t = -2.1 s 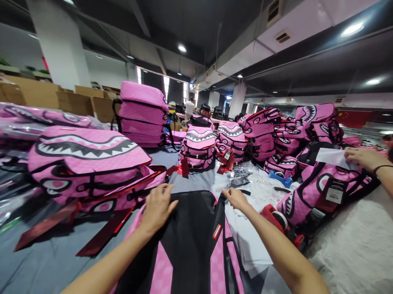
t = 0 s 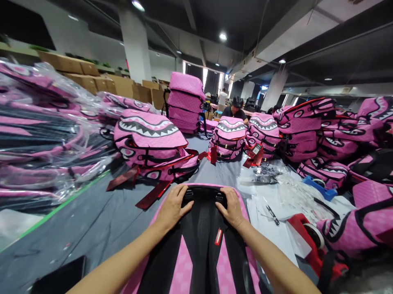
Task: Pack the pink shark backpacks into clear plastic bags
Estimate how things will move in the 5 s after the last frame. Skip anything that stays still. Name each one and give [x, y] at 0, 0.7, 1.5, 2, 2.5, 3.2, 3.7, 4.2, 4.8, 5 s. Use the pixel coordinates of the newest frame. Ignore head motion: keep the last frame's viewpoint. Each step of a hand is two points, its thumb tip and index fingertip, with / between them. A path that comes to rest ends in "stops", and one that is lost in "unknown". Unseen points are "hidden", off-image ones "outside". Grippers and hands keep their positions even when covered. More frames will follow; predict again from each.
pink shark backpack: [198, 249] [197, 255] [199, 232] [191, 243] [194, 245] [199, 243] [200, 218] [199, 218] [189, 277] [189, 277]
clear plastic bag: hidden hidden hidden hidden hidden hidden [259, 180] [246, 182] [221, 187] [207, 209]
left hand: [191, 200]/[190, 188] [211, 203]/[201, 190] [209, 201]/[210, 189] [206, 240]/[205, 242] [205, 262]/[203, 269] [203, 269]/[207, 239] [205, 224]/[208, 206] [207, 223]/[209, 204] [207, 218]/[211, 210] [180, 236]/[180, 247]
right hand: [218, 202]/[218, 191] [212, 197]/[217, 192] [222, 189]/[223, 183] [195, 235]/[194, 220] outside [212, 216]/[210, 208] [247, 186]/[247, 187] unknown

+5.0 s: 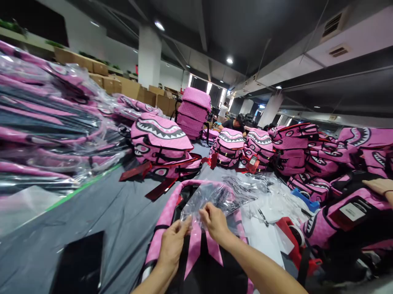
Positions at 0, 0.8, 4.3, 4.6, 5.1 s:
clear plastic bag: [212, 200] [208, 204] [184, 230] [189, 227] [189, 227]
left hand: [193, 216]/[188, 228] [177, 200]/[180, 197] [120, 270]/[128, 266] [224, 293]/[221, 277] [238, 286]/[233, 288]
right hand: [201, 209]/[203, 214] [259, 208]/[255, 206] [261, 250]/[260, 245] outside/[255, 284] outside

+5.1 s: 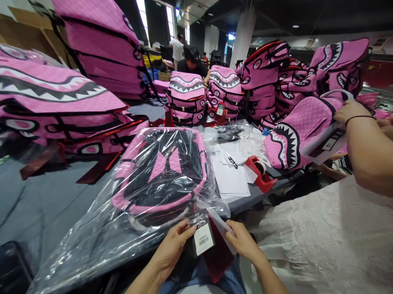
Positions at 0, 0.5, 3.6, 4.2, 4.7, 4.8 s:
clear plastic bag: [150, 194] [150, 194] [170, 198] [168, 205] [166, 193] [163, 192]
left hand: [200, 226]/[200, 225] [206, 225]/[204, 229] [42, 292]/[66, 288] [50, 269]/[68, 262] outside/[62, 279] [21, 293]/[61, 276]
right hand: [222, 233]/[221, 235] [224, 235]/[221, 244] [232, 211]/[235, 219] [237, 208]/[238, 213] [239, 218]/[236, 217] [242, 207]/[236, 210]

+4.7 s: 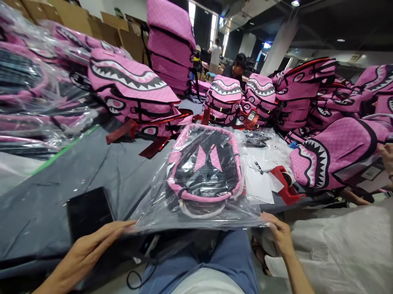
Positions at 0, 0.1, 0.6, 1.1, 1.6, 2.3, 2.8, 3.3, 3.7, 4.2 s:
left hand: [122, 230]/[134, 225] [123, 224]/[134, 222] [170, 201]/[164, 190] [197, 205]/[195, 209] [204, 197]/[195, 206] [204, 196]/[196, 206] unknown
right hand: [266, 221]/[260, 220] [271, 212]/[262, 213] [264, 198]/[258, 202] [269, 198]/[261, 201] [279, 194]/[276, 197] [296, 187]/[300, 195] [309, 181]/[306, 183] [297, 199]/[292, 211] [220, 199]/[226, 196] [215, 212]/[223, 201]

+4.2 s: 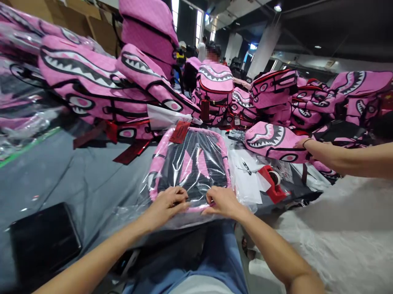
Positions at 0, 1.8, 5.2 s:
pink shark backpack: [154, 82] [154, 82] [181, 103]
left hand: [189, 205]/[182, 212] [166, 205]/[166, 205] unknown
right hand: [202, 218]/[210, 206] [279, 197]/[275, 209] [188, 82]/[191, 95]

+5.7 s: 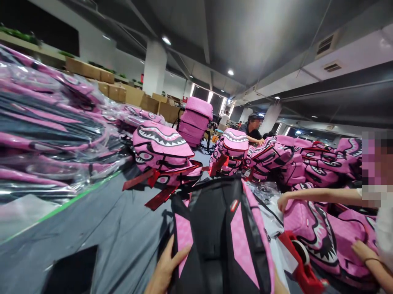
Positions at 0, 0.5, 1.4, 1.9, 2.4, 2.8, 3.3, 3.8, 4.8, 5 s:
pink shark backpack: [218, 241] [189, 258] [183, 239] [185, 248] [191, 235] [197, 215] [194, 215] [185, 228] [185, 247] [183, 245]
left hand: [182, 240]/[181, 228] [148, 227]/[142, 226] unknown

